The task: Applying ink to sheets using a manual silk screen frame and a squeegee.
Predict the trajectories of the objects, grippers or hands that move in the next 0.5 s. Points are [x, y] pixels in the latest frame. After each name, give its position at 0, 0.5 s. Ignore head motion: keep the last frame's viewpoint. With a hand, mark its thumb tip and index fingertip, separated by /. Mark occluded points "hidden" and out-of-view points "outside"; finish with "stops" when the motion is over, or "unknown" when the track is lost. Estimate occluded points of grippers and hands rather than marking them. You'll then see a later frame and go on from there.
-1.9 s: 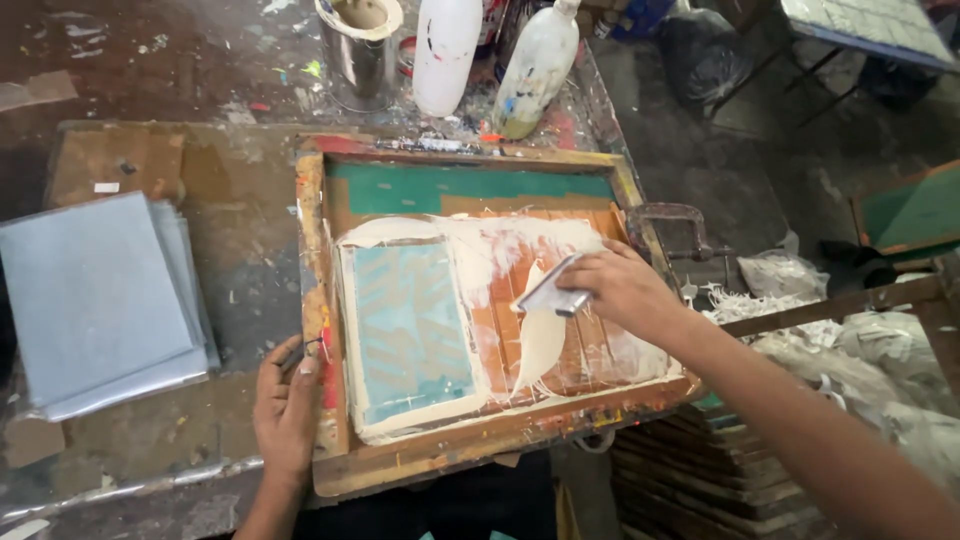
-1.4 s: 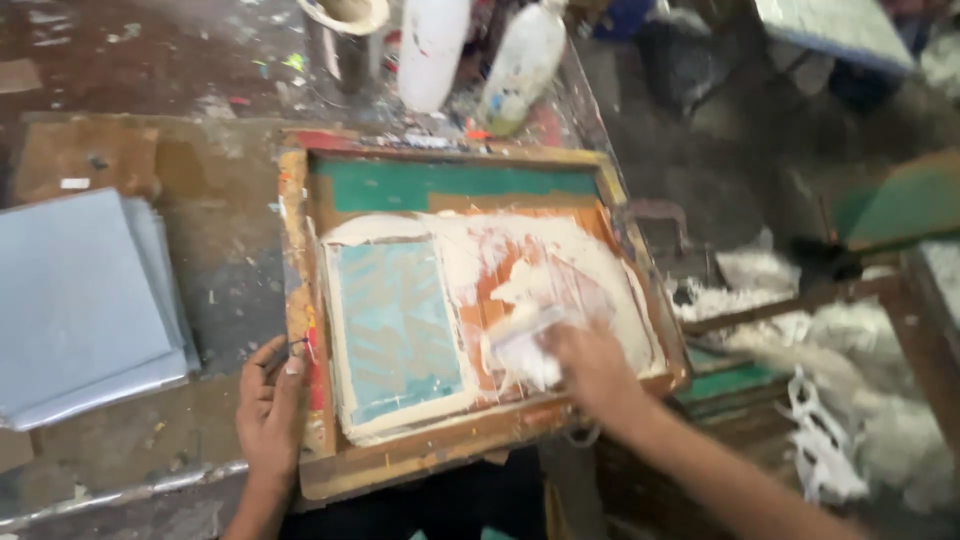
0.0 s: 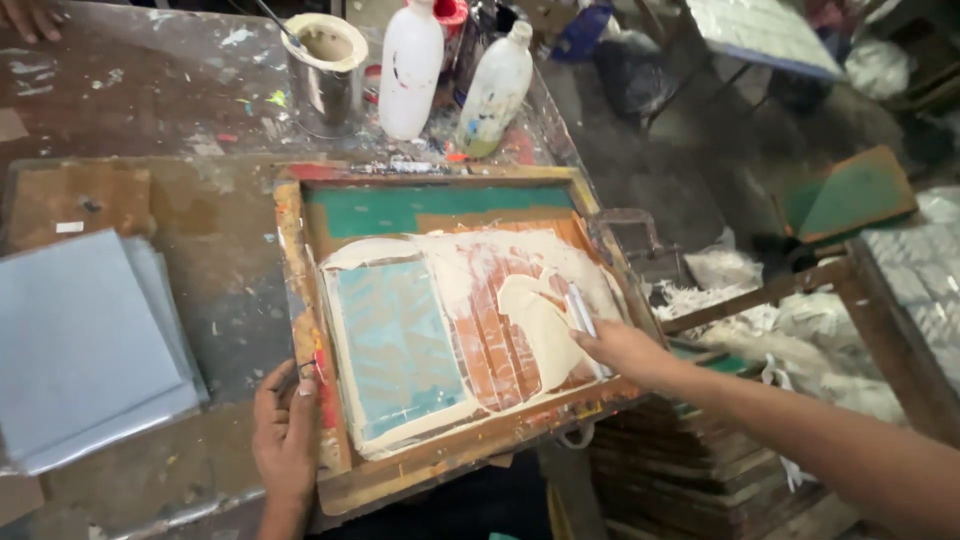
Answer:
metal-handled squeegee: [585, 327] [548, 321]
right hand: [571, 337]/[574, 289] [531, 325]/[552, 315]

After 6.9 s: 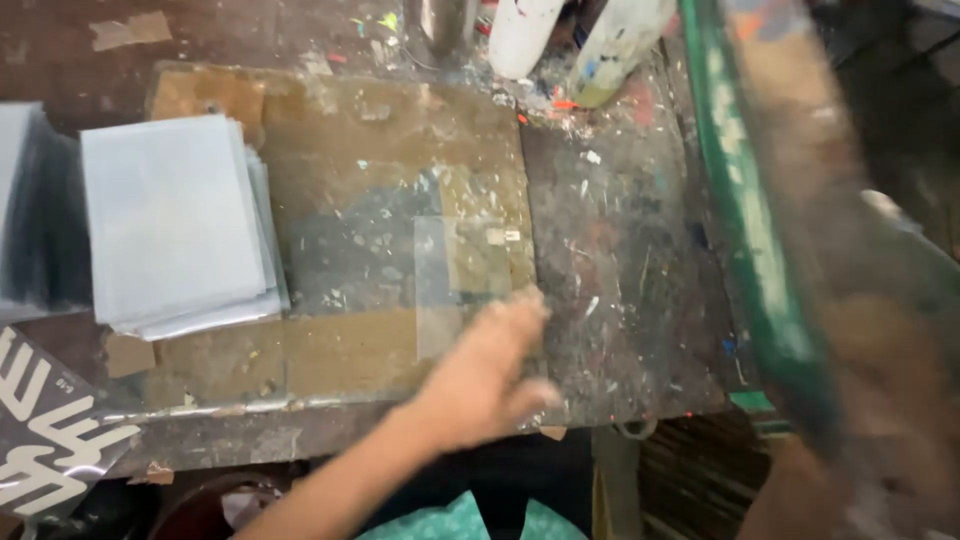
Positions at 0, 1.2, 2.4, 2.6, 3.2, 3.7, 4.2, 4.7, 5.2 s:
wooden silk screen frame: [795, 240] [523, 280] [529, 263] [541, 283] [610, 200] [730, 189] [716, 224] [729, 257] [526, 286]
metal-handled squeegee: [907, 293] [611, 306] [444, 403] [451, 417] [724, 329] [816, 326] [850, 315] [852, 329] [583, 355]
clear plastic sheet: [458, 285] hidden hidden hidden hidden [269, 67] [202, 32] stops
clear plastic sheet: hidden hidden hidden hidden hidden [111, 227] [422, 264] [445, 294] hidden
left hand: [544, 394]/[530, 310] [368, 340]/[338, 311] [393, 426]/[373, 368] [359, 380]/[333, 341] [522, 358]/[515, 348] [283, 225]/[227, 195] [486, 365]/[467, 302] [523, 443]/[502, 357] [354, 341]/[334, 315]
right hand: [749, 489]/[762, 458] [634, 336]/[627, 303] [487, 430]/[461, 394] [495, 441]/[467, 407] [702, 406]/[697, 375] [766, 356]/[759, 333] [828, 429]/[826, 400] [810, 416]/[808, 388] [602, 393]/[597, 355]

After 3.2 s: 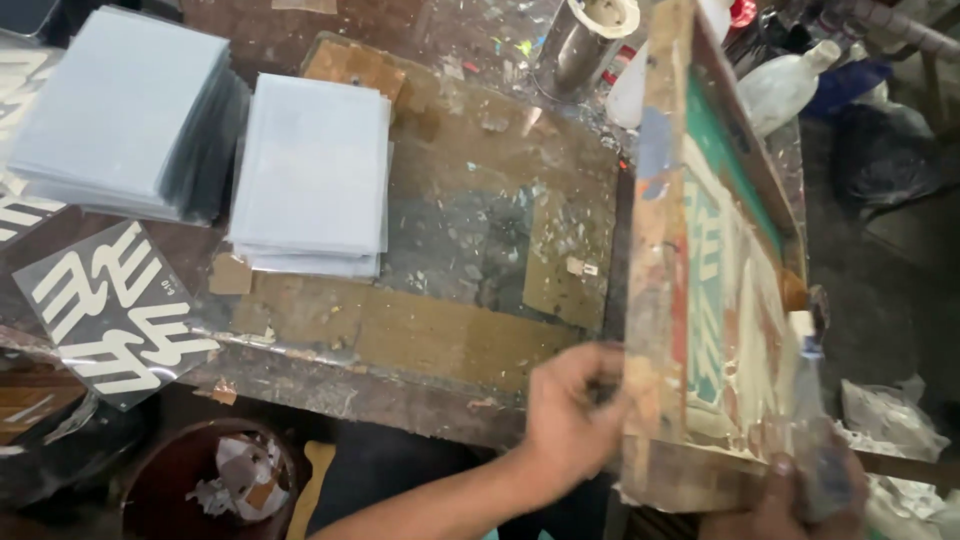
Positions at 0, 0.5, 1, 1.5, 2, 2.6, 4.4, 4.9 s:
wooden silk screen frame: [713, 255] [813, 275] [795, 305] [805, 341] [629, 315] [625, 315] hidden hidden
metal-handled squeegee: [810, 405] [888, 431] [934, 428] [939, 441] [665, 395] [537, 261] hidden hidden
clear plastic sheet: hidden [475, 71] [438, 32] [438, 32] [438, 32] hidden hidden hidden
clear plastic sheet: hidden [311, 174] [533, 271] [554, 303] hidden hidden outside [256, 7]
clear plastic sheet: hidden hidden hidden hidden hidden hidden [310, 166] [534, 244]
left hand: [628, 379]/[622, 368] [439, 206]/[405, 169] [564, 381]/[558, 317] [590, 464]/[583, 376] [470, 324]/[448, 297] [519, 293]/[520, 264] [383, 228]/[354, 171] [572, 363]/[565, 298]
right hand: [772, 476]/[772, 444] [825, 449]/[821, 424] [890, 539]/[892, 509] [875, 519]/[878, 490] [677, 436]/[679, 398] [561, 305]/[549, 275] unknown

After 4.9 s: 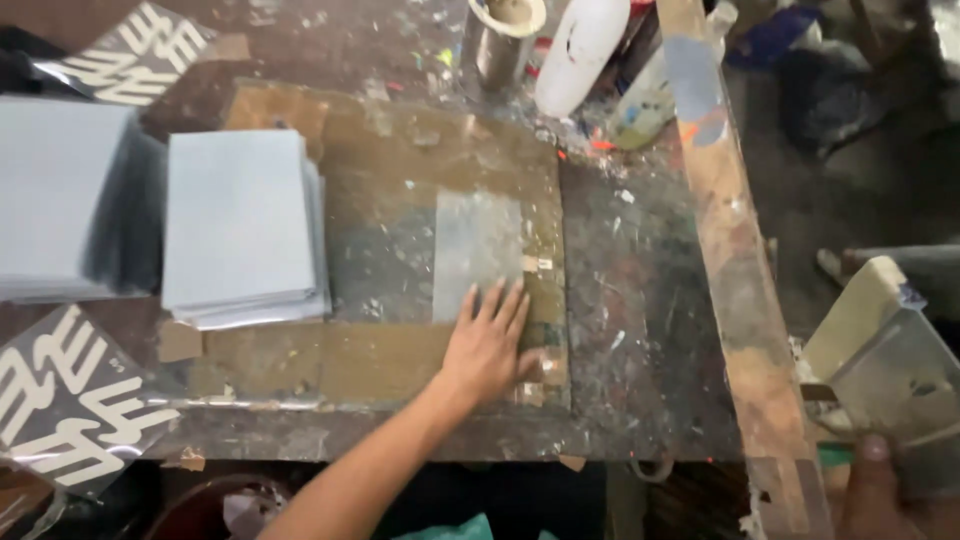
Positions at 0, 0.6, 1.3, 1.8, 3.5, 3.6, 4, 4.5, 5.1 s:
wooden silk screen frame: hidden [696, 296] [586, 316] [577, 299] hidden hidden hidden [772, 288] [763, 289]
metal-handled squeegee: hidden [811, 371] [521, 381] [488, 365] hidden hidden hidden [903, 382] [903, 365]
clear plastic sheet: [478, 258] [369, 85] stops
clear plastic sheet: hidden hidden hidden hidden [236, 219] [303, 257] [476, 261] [484, 308] [498, 306]
left hand: [539, 368]/[524, 305] [538, 441]/[527, 368] [438, 342]/[415, 324] [462, 403]/[463, 366] [320, 307]/[285, 248] [317, 336]/[315, 285] [540, 361]/[523, 299] [557, 448]/[539, 365] [549, 400]/[542, 347]

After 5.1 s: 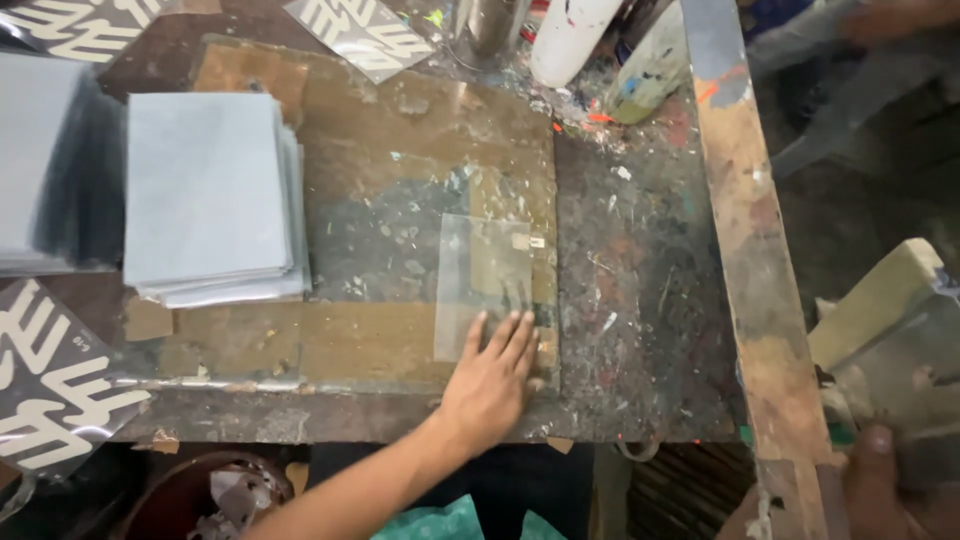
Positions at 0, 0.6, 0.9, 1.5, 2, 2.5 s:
wooden silk screen frame: [758, 270] [560, 294] [538, 290] [544, 296] [574, 301] [564, 270]
metal-handled squeegee: [897, 353] [657, 283] [630, 317] [604, 306] [509, 378] [470, 307]
left hand: [537, 387]/[531, 331] [368, 322]/[366, 293] [364, 328]/[356, 302] [375, 337]/[362, 309] [412, 339]/[395, 304] [445, 353]/[447, 315]
right hand: [901, 475]/[924, 450] [675, 308]/[677, 280] [679, 336]/[656, 307] [622, 341]/[626, 318] [561, 404]/[543, 373] [506, 344]/[483, 309]

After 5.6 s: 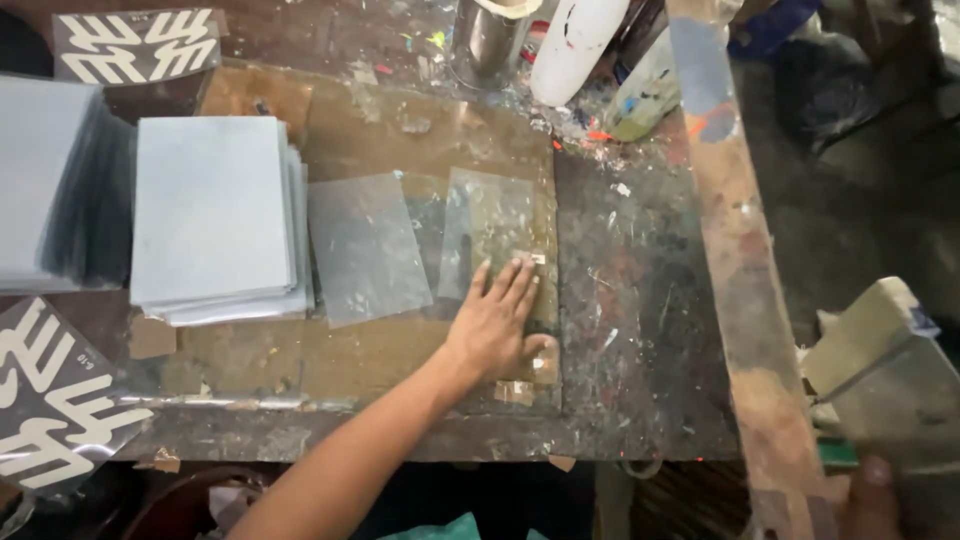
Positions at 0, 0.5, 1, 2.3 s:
wooden silk screen frame: hidden [731, 288] [652, 269] [565, 295]
metal-handled squeegee: hidden [869, 364] [718, 385] [476, 425]
clear plastic sheet: [487, 237] [480, 308] [477, 324] hidden
left hand: [553, 340]/[532, 277] [517, 437]/[497, 354] [440, 357]/[421, 297] [420, 443]/[419, 371]

